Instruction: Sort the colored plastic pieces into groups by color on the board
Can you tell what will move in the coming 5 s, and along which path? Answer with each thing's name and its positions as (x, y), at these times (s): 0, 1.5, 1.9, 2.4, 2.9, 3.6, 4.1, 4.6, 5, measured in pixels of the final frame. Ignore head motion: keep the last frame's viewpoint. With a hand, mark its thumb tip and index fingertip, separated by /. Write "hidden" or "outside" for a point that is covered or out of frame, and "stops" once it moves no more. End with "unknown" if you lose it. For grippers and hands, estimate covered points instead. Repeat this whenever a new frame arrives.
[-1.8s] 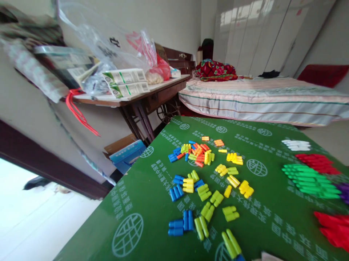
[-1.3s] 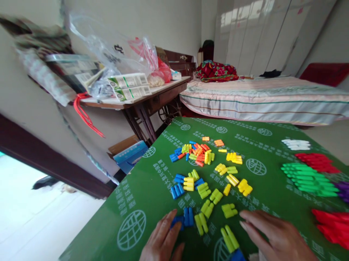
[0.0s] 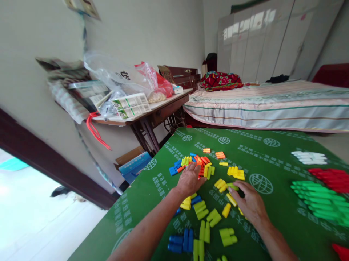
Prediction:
lime green plastic piece: (185, 161) (185, 161) (185, 161) (187, 161) (186, 161) (180, 156) (182, 157) stops
left hand: (204, 180)/(201, 168) (190, 180)/(191, 176) (188, 175)/(190, 174) (190, 165)/(186, 161) (188, 165)/(185, 159) (183, 157)/(180, 155) (184, 157)/(181, 156) (184, 158)/(182, 157) (183, 162)/(181, 161)

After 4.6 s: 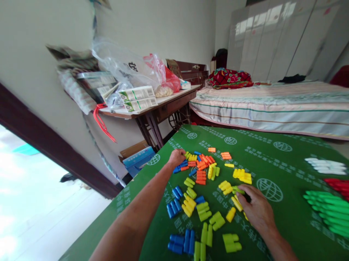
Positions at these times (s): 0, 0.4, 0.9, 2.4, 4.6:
left hand: (188, 155)/(186, 154) (187, 159)/(184, 158) (185, 159)/(183, 158) (189, 171)/(187, 171) unknown

